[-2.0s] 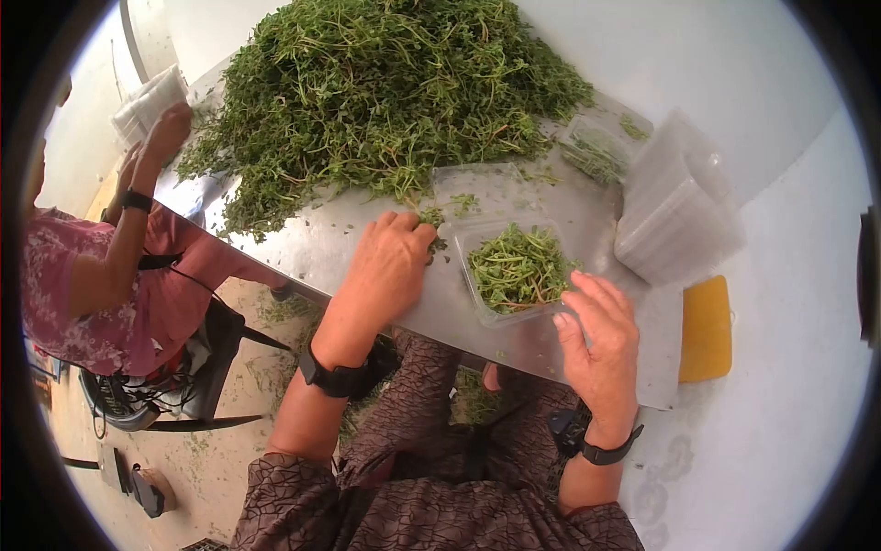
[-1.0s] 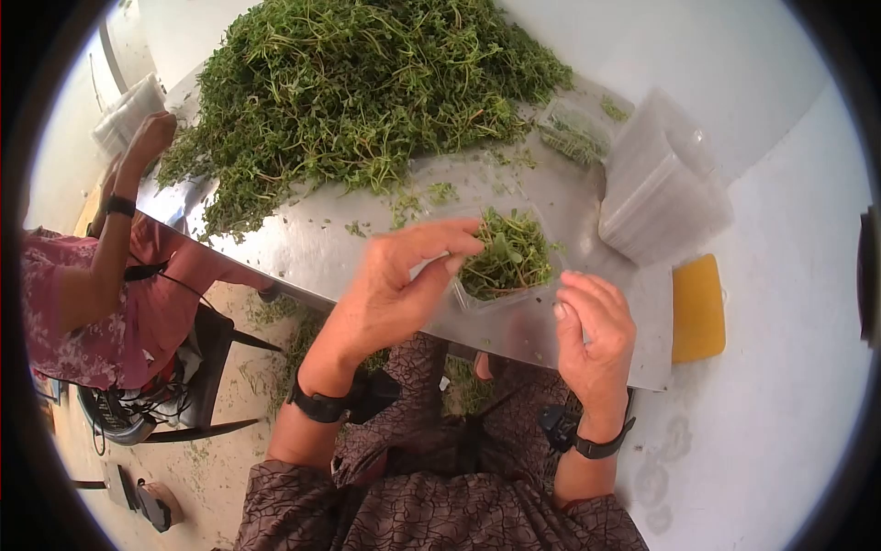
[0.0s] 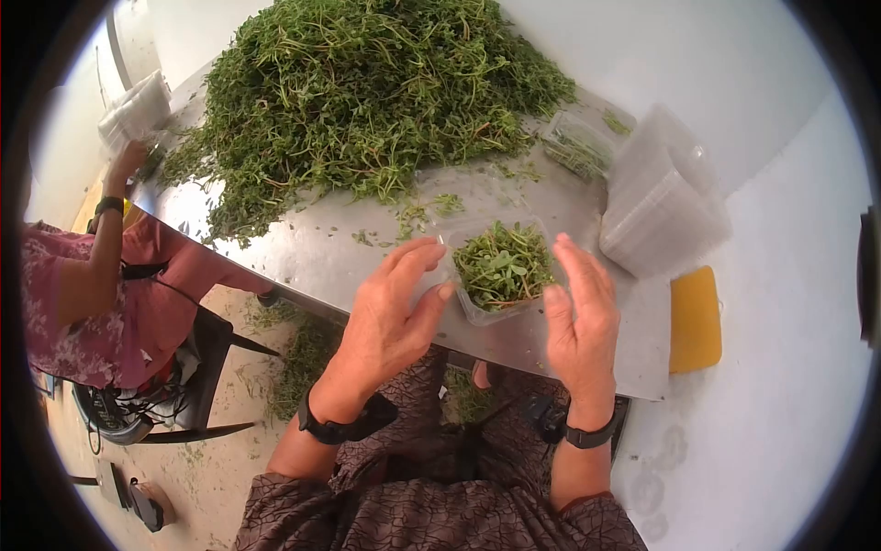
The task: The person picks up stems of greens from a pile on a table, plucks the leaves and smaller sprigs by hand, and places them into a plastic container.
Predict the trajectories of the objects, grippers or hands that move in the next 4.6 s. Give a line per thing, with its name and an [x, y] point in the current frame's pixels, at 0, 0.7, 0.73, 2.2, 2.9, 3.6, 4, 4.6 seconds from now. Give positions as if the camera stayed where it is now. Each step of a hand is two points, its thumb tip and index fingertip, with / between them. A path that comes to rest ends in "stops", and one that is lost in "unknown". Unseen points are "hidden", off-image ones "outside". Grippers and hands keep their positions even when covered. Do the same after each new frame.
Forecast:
long branching stem of greens: hidden [388, 182] [388, 182] [419, 203] [504, 256] [487, 255] [513, 268] [512, 291]
left hand: [440, 290]/[443, 250] [355, 203]/[362, 173] [358, 202]/[366, 173] [394, 188]/[398, 184] [497, 262]/[500, 245] [471, 256]/[468, 261] [485, 280]/[493, 266] [481, 298]/[496, 285]
right hand: [543, 288]/[558, 248] [563, 304]/[573, 273] [563, 304]/[573, 274] [549, 294]/[562, 259] [519, 280]/[512, 276] [597, 273]/[599, 271] [541, 288]/[538, 254] [532, 299]/[533, 289]

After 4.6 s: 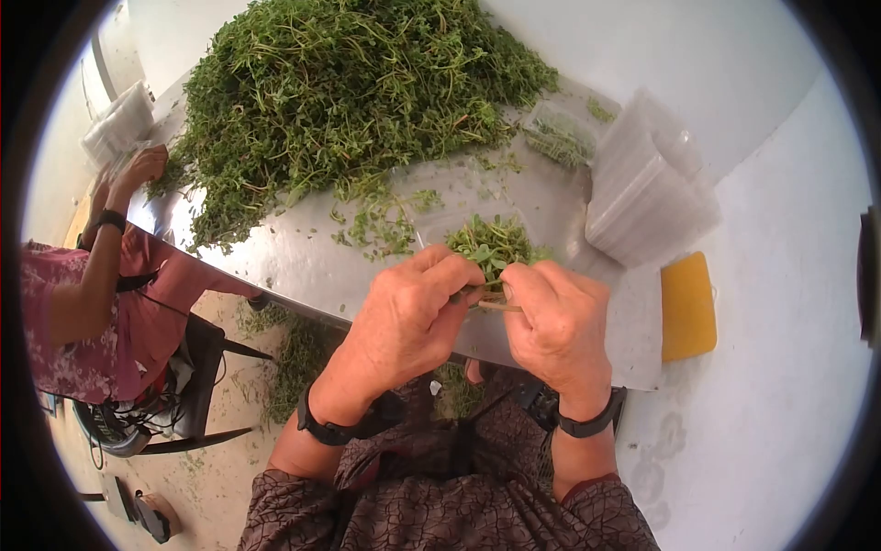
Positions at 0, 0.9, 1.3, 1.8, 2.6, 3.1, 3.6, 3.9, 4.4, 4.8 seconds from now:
long branching stem of greens: [491, 287] [532, 275] [549, 270] [555, 256] [544, 306] [501, 315] [477, 346] [486, 354] hidden hidden
left hand: [459, 295]/[473, 282] [461, 250]/[489, 226] [442, 257]/[467, 238] [420, 241]/[435, 229] [483, 327]/[491, 276] [461, 331]/[469, 326] [460, 349]/[470, 338] [462, 368]/[476, 350] [468, 297]/[480, 293] [463, 241]/[479, 213]

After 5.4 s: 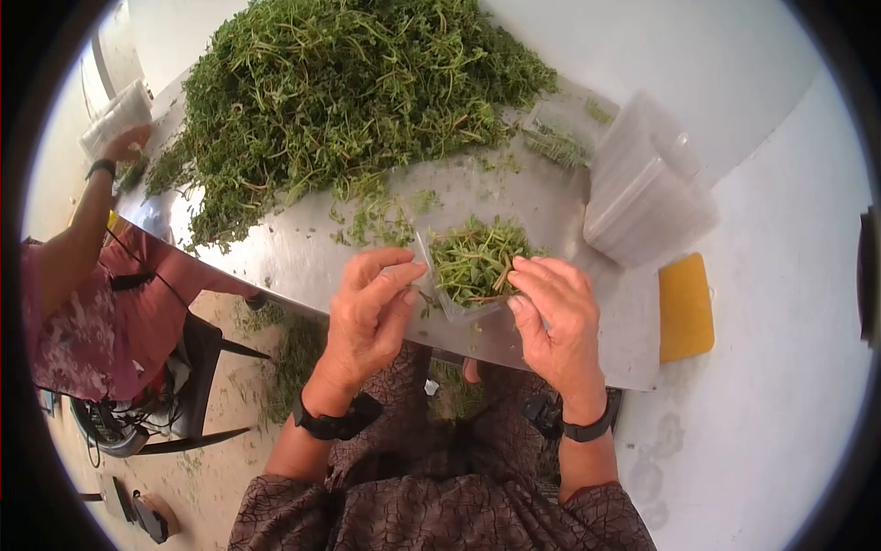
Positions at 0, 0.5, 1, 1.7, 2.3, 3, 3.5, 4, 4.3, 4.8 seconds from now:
short green sprig: hidden hidden hidden [384, 199] [376, 202] [461, 238] [469, 250] hidden hidden hidden
left hand: [402, 293]/[421, 267] [412, 298]/[420, 284] [400, 282]/[401, 275] [364, 207]/[383, 172] [353, 196]/[360, 176] [448, 218]/[448, 202] [423, 285]/[416, 245] [424, 282]/[423, 234] [419, 284]/[419, 242] [426, 301]/[424, 250]
right hand: [513, 302]/[515, 277] [504, 307]/[507, 286] [512, 308]/[520, 288] [523, 313]/[529, 292] [528, 319]/[534, 302] [541, 313]/[545, 297] [534, 293]/[539, 258] [471, 284]/[477, 250] [479, 280]/[482, 243] [464, 288]/[463, 254]

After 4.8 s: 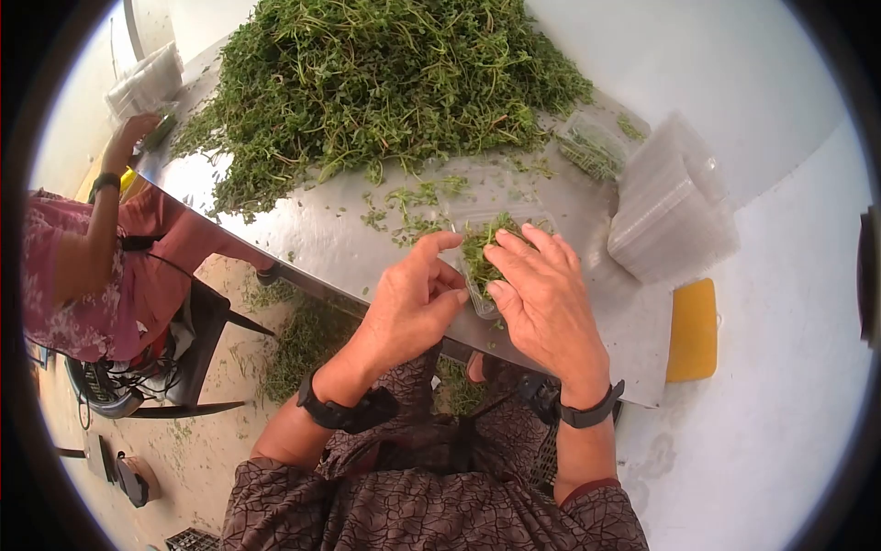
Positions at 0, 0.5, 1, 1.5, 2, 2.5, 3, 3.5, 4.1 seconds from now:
bunch of loose green leaves: hidden hidden [428, 209] [428, 209] [428, 209] [428, 209] [433, 211] [426, 215] [436, 230]
left hand: [453, 293]/[456, 242] [457, 294]/[481, 270] [447, 301]/[486, 261] [413, 231]/[413, 190] [453, 271]/[459, 241] [391, 194]/[407, 169] [413, 197]/[431, 169] [417, 197]/[418, 190] [425, 228]/[431, 210]
right hand: [494, 285]/[496, 251] [491, 289]/[496, 259] [517, 293]/[524, 259] [570, 279]/[580, 251] [567, 290]/[574, 264] [560, 297]/[567, 273] stops

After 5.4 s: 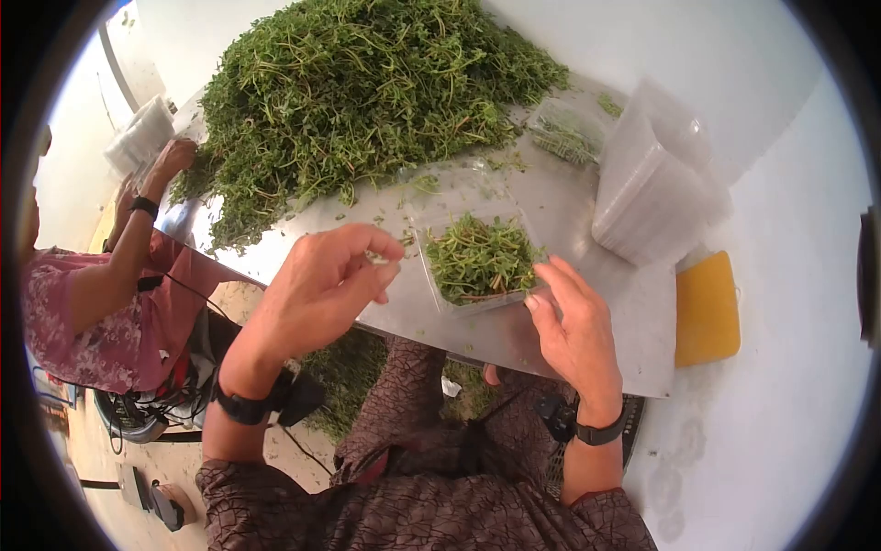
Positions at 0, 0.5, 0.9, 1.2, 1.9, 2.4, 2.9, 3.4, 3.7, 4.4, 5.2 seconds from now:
bushy green sprig: hidden hidden hidden hidden [421, 136] [409, 138] [410, 175] [504, 239] stops
left hand: [382, 269]/[389, 260] [267, 353]/[298, 301] [276, 18]/[287, 82] [405, 143]/[412, 126] [392, 135]/[392, 126] [384, 106]/[383, 121] [384, 157]/[390, 167] [478, 225]/[486, 216] [418, 239]/[440, 210] [497, 326]/[507, 280] [476, 322]/[493, 274]
right hand: [532, 299]/[541, 268] [554, 305]/[564, 272] [540, 293]/[549, 264] [537, 288]/[543, 266] [536, 289]/[539, 266] [540, 283]/[547, 258] [546, 268]/[559, 250] [539, 281]/[547, 266] [551, 276]/[561, 254] [535, 262]/[526, 233] [536, 257]/[536, 227]

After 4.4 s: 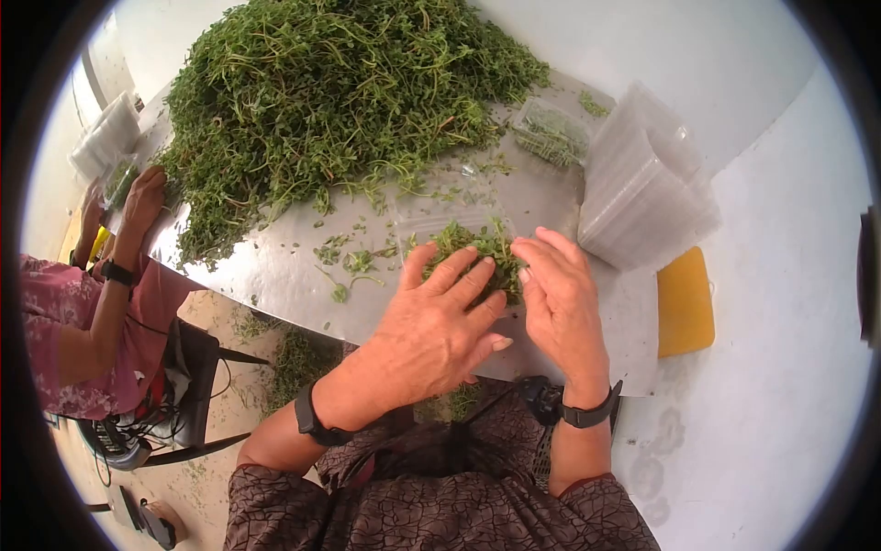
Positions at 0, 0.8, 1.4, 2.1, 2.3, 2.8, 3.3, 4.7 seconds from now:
bushy green sprig: [493, 251] [493, 251] [493, 251] [500, 259] [499, 257] [504, 256] [518, 249] [477, 258]
left hand: [493, 342]/[502, 296] [472, 340]/[489, 290] [483, 327]/[500, 276] [459, 327]/[477, 274] [458, 323]/[476, 270] [484, 324]/[493, 280] [486, 324]/[492, 280] [483, 274]/[491, 279]
right hand: [528, 275]/[520, 245] [529, 269]/[529, 239] [527, 271]/[530, 263] [532, 270]/[530, 262] [537, 265]/[534, 256] [533, 269]/[536, 270] [546, 254]/[549, 240] [493, 308]/[486, 294]

